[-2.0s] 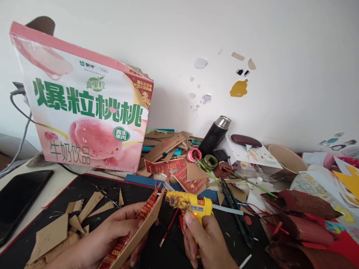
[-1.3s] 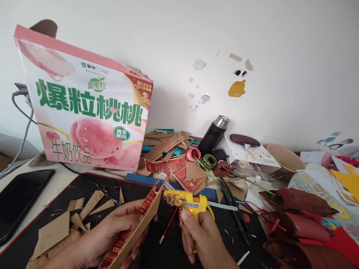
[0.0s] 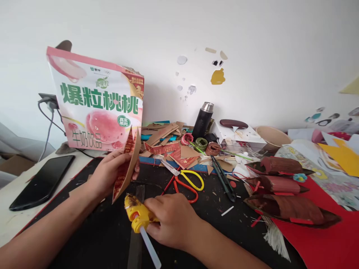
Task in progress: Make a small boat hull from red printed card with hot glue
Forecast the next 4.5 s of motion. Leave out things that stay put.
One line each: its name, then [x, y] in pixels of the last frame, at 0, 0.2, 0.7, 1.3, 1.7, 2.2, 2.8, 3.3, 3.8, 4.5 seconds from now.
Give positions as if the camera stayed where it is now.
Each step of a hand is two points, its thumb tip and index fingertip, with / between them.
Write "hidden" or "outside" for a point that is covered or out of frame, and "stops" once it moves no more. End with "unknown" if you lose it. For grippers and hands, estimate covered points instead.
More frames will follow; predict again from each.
red printed card boat hull: [127, 164] [145, 163] [151, 163] [157, 196] [155, 194] [154, 193] [151, 203] [157, 207] [161, 209] [161, 210]
yellow hot glue gun: [139, 215] [132, 221] [136, 225] stops
left hand: [137, 153]/[138, 156] [156, 152]/[155, 153] [168, 152]/[164, 155] [177, 173]/[175, 169] [173, 172]/[170, 168] [171, 165]/[168, 165] [176, 164]/[169, 167] [176, 163]/[168, 168] [178, 165]/[168, 171] [179, 166]/[169, 172]
right hand: [141, 225]/[147, 212] [135, 235]/[142, 210] [157, 189]/[156, 194] [177, 163]/[175, 171] [175, 164]/[174, 172] [171, 169]/[170, 174] [171, 170]/[170, 179] [172, 169]/[171, 174] [172, 171]/[170, 175] [171, 174]/[171, 178]

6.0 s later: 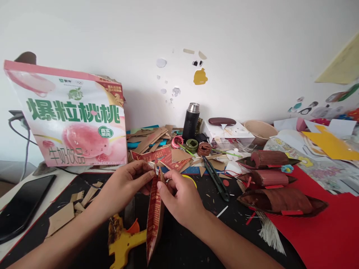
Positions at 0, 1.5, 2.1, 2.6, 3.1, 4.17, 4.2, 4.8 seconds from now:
red printed card boat hull: [155, 215] [151, 222] [153, 221] [156, 220] stops
left hand: [161, 171]/[154, 180] [163, 174]/[156, 183] [162, 174]/[156, 181] [160, 177]/[159, 173] [163, 175]/[157, 176] [165, 176]/[160, 183] stops
right hand: [159, 184]/[160, 185] [157, 189]/[162, 192] stops

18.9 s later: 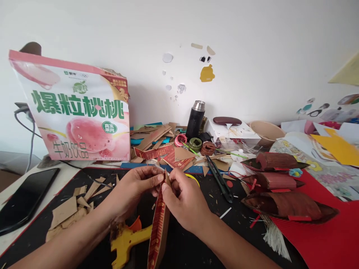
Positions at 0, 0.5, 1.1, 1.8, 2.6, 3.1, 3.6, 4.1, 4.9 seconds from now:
red printed card boat hull: [160, 223] [160, 223] [160, 223] [159, 223] [159, 221] [159, 219] [158, 211] [160, 213] [165, 213]
left hand: [169, 177]/[167, 179] [169, 177]/[167, 180] [168, 178]/[167, 178] [167, 178]/[165, 179] [166, 177]/[165, 179] [164, 173]/[163, 175] [157, 162]/[152, 169] [151, 159]/[151, 171] [149, 160]/[156, 159]
right hand: [162, 187]/[168, 190] [163, 187]/[168, 190] [162, 187]/[168, 190] [161, 188]/[167, 192] [161, 184]/[163, 189] [162, 178]/[163, 185] [164, 175]/[146, 195] [164, 176]/[145, 199] [167, 174]/[148, 197]

